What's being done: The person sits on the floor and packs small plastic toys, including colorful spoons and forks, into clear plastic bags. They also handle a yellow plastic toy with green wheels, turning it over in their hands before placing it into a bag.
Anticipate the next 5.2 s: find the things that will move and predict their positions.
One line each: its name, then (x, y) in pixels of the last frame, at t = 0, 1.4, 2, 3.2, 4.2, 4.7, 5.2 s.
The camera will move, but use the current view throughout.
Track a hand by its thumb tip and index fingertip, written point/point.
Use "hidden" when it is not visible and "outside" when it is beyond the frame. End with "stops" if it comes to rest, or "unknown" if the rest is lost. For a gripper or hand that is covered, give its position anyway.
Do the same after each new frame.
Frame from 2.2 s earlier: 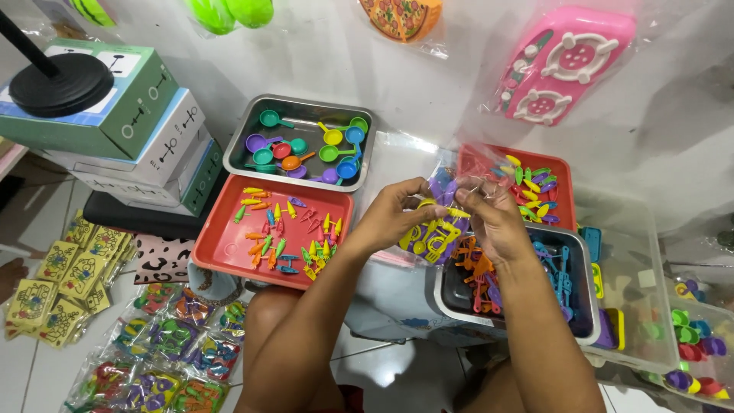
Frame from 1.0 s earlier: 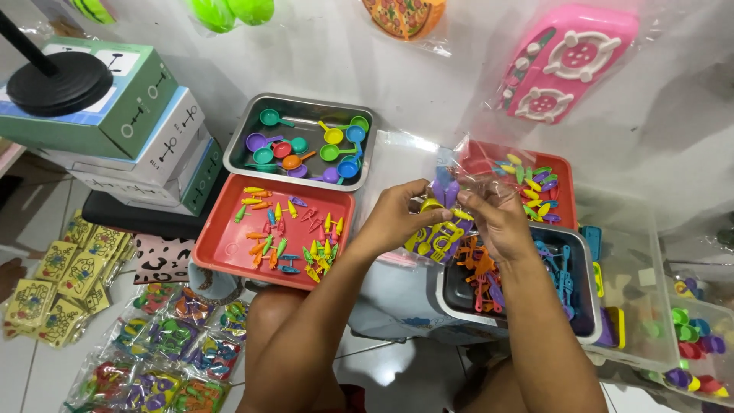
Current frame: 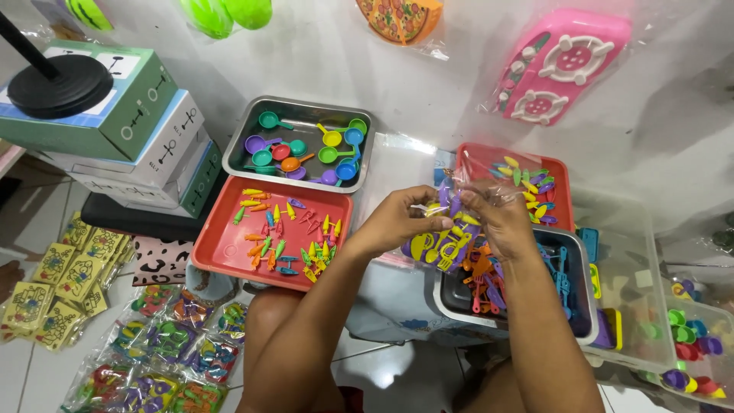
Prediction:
clear bag of yellow and purple toys: (447, 232) (453, 227) (454, 217) (428, 209) (413, 211) (417, 209) (419, 198)
left hand: (450, 228)/(447, 208) (448, 212)/(452, 201) (451, 215)/(454, 189) (424, 192)/(427, 185) (410, 183)/(381, 163) (396, 200)/(386, 148) (399, 185)/(390, 143)
right hand: (466, 196)/(467, 191) (471, 191)/(476, 179) (480, 187)/(475, 181) (462, 190)/(462, 181) (450, 198)/(452, 189) (446, 207)/(447, 195) (449, 205)/(451, 190)

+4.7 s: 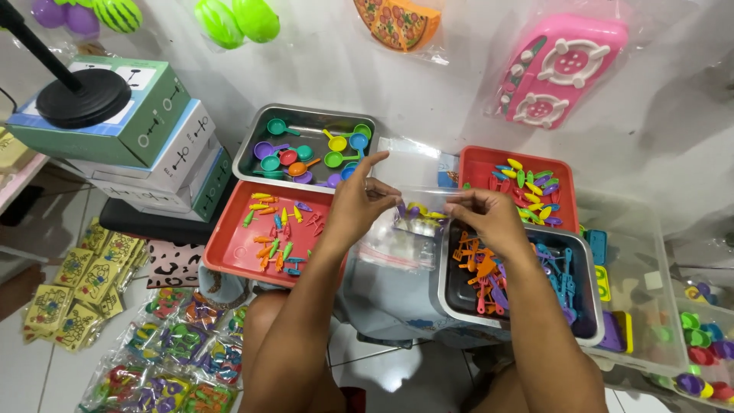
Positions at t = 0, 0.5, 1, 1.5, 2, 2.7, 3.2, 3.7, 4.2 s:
clear bag of yellow and purple toys: (420, 213) (421, 202) (422, 201) (428, 189) (430, 192) (447, 182) (447, 188) (458, 236) (458, 248)
left hand: (398, 204)/(389, 154) (401, 190)/(392, 149) (402, 179)/(387, 142) (400, 165)/(371, 134) (392, 161)/(364, 127) (445, 220)/(435, 188) (425, 220)/(416, 191) (425, 257)/(427, 237) (429, 263)/(430, 247)
right hand: (448, 211)/(449, 199) (451, 209)/(453, 194) (436, 216)/(444, 190) (438, 216)/(452, 190) (447, 218)/(457, 197) (465, 205)/(496, 169) (464, 217)/(477, 193) (494, 209)/(506, 169) (483, 206)/(480, 206)

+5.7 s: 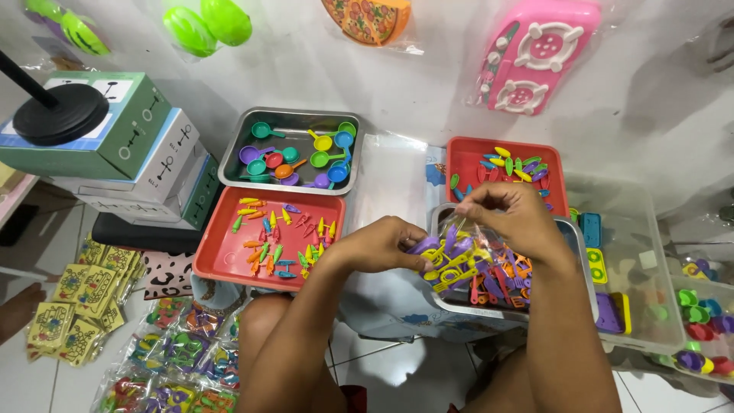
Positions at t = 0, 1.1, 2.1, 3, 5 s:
clear bag of yellow and purple toys: (454, 257) (451, 264) (465, 257) (409, 234) outside
left hand: (423, 267)/(427, 263) (452, 293)/(462, 277) (449, 284)/(463, 269) (411, 237)/(408, 206) outside
right hand: (461, 210)/(461, 213) (453, 216)/(454, 218) (455, 211)/(457, 212) (469, 243)/(476, 165) unknown

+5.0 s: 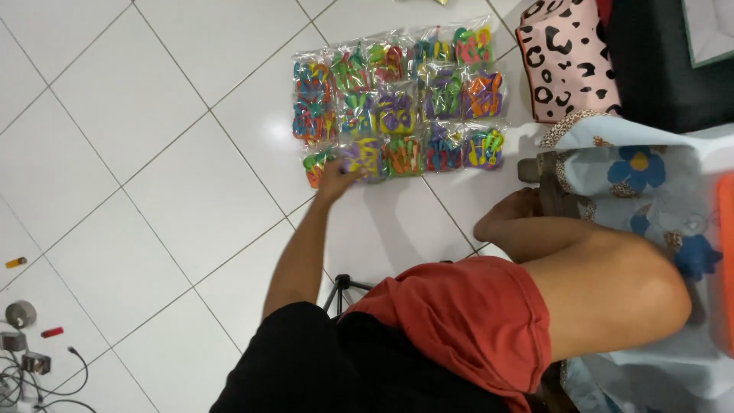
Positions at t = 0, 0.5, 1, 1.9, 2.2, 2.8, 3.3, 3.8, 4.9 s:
clear bag of yellow and purple toys: (362, 158) (384, 138) (390, 115) outside stops
left hand: (365, 176)/(357, 174) (398, 154)/(380, 142) (406, 145)/(386, 126) outside outside outside outside outside outside

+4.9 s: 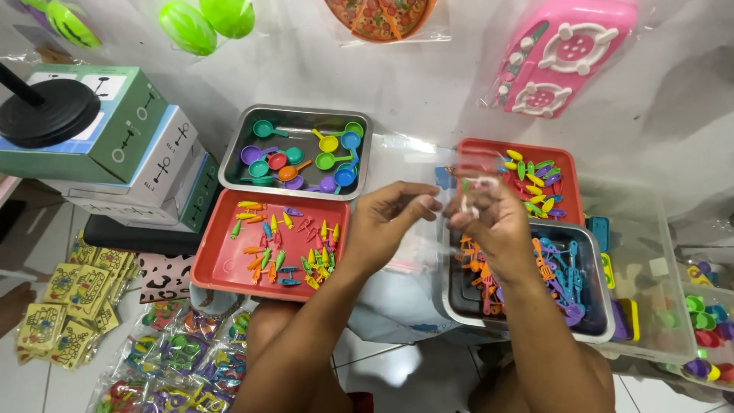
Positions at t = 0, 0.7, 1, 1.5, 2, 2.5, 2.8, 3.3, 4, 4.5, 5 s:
empty clear plastic bag: (442, 216) (404, 204) (393, 190) (410, 187) (402, 180) (408, 192) (418, 192) (419, 222) (435, 224) (483, 217) (493, 239)
yellow toy stove with green burners: hidden hidden hidden hidden hidden (577, 262) (584, 270) (594, 229) (474, 203) (530, 183) (515, 184)
left hand: (432, 200)/(437, 188) (388, 162)/(391, 160) (399, 180)/(399, 170) (408, 194)/(408, 189) (405, 190)/(403, 189) (405, 199)/(405, 192) (413, 198)/(413, 193) (429, 204)/(433, 176) (456, 215)/(455, 185) (450, 200)/(456, 190) (466, 221)/(467, 208)
right hand: (451, 215)/(462, 173) (473, 236)/(480, 191) (652, 254)/(662, 235) (585, 267)/(583, 258) (577, 270)/(578, 256) (575, 276)/(587, 266) (587, 275)/(603, 259) (609, 230)/(610, 221) (473, 208)/(485, 178) (548, 186)/(550, 170) (530, 191)/(538, 173)

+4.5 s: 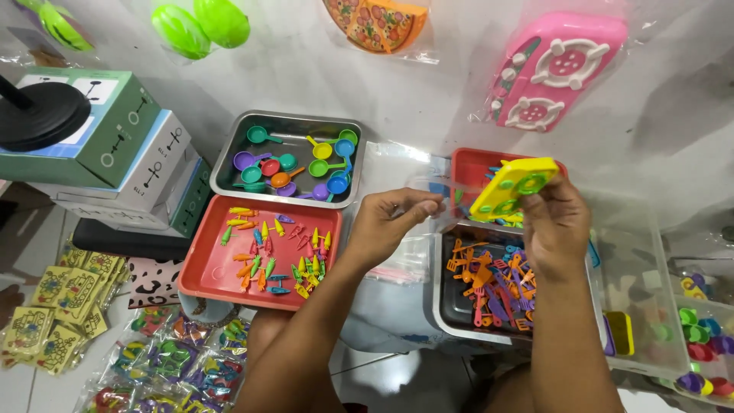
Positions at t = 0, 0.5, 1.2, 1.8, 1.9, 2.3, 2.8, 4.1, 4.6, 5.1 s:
empty clear plastic bag: (464, 224) (473, 245) (465, 250) (461, 251) (459, 249) (448, 246) (446, 249) (445, 249) (443, 248) (437, 253)
yellow toy stove with green burners: (512, 190) (495, 192) (479, 194) (477, 194) (476, 195) (460, 199) (464, 206) (467, 209) (464, 213) (457, 219)
left hand: (433, 207)/(439, 197) (448, 227)/(449, 215) (444, 223)/(448, 213) (439, 213)/(445, 212) (439, 212)/(444, 207) (434, 212)/(441, 202) (436, 220)/(444, 211) (432, 212)/(434, 207) (432, 211)/(436, 202) (432, 219)/(436, 201)
right hand: (528, 194)/(530, 178) (509, 199)/(516, 181) (492, 201)/(506, 169) (489, 199)/(497, 173) (489, 200)/(497, 175) (476, 199)/(485, 175) (477, 199)/(483, 182) (481, 200)/(483, 183) (476, 207)/(478, 188) (469, 217)/(474, 196)

